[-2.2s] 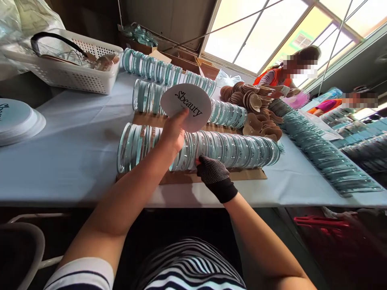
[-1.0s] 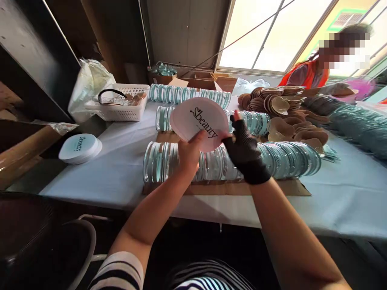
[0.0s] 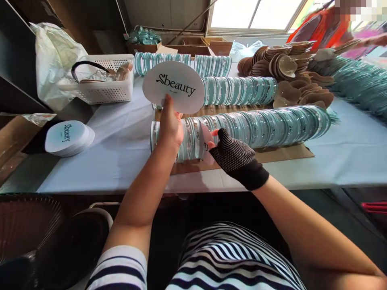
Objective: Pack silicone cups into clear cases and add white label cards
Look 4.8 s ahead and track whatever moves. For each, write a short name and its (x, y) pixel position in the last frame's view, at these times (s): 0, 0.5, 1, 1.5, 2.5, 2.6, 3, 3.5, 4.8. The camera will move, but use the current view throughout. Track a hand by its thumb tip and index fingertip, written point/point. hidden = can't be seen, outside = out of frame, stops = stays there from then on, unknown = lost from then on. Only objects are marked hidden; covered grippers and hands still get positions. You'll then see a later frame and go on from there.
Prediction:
white oval label card: (174, 87) (174, 88) (175, 88) (207, 112) (184, 142) (183, 141) hidden hidden hidden
left hand: (167, 86)/(168, 80) (168, 88)/(167, 82) (170, 92)/(169, 83) (155, 111)/(149, 96) (172, 130)/(176, 122) (172, 130)/(176, 121) (174, 131)/(177, 122) (86, 115)/(49, 109) (75, 132)/(38, 132)
right hand: (210, 141)/(211, 133) (202, 152)/(202, 150) (200, 139)/(204, 145) (218, 110)/(219, 76) (189, 140)/(188, 142) (186, 141)/(187, 142) (174, 148)/(172, 144) unknown

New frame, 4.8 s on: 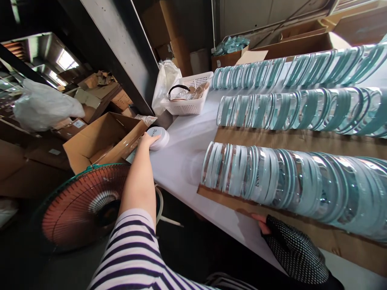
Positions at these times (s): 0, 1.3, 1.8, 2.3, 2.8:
white oval label card: (156, 135) hidden hidden hidden (208, 166)
right hand: (263, 224)/(251, 216) (261, 225)/(250, 216) (261, 226)/(250, 215) (263, 227)/(251, 216) (228, 191)/(221, 177)

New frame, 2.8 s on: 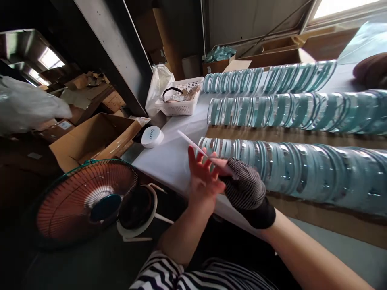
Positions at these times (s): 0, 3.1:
right hand: (215, 170)/(211, 161) (208, 161)/(210, 163)

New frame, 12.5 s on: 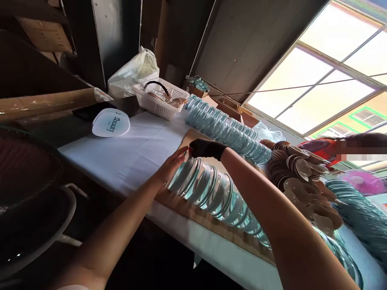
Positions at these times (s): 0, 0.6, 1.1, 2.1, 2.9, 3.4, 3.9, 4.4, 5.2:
right hand: (191, 154)/(189, 155) (191, 158)/(186, 157) (191, 182)/(187, 180) (207, 168)/(199, 160) (224, 173)/(219, 168) (222, 172)/(215, 168) (220, 215)/(213, 210) (233, 179)/(222, 172) (248, 221)/(239, 212)

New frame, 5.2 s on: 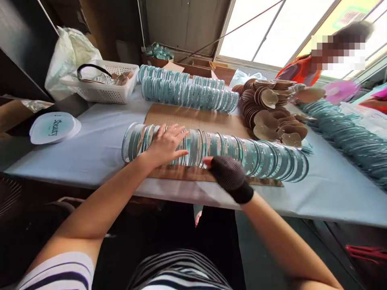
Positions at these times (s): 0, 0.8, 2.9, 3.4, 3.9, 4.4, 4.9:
left hand: (189, 151)/(191, 131) (209, 152)/(209, 135) (225, 157)/(227, 140) (225, 155)/(228, 140) stops
right hand: (208, 158)/(204, 156) (211, 132)/(202, 132) (226, 136)/(217, 134) (223, 136)/(214, 133) unknown

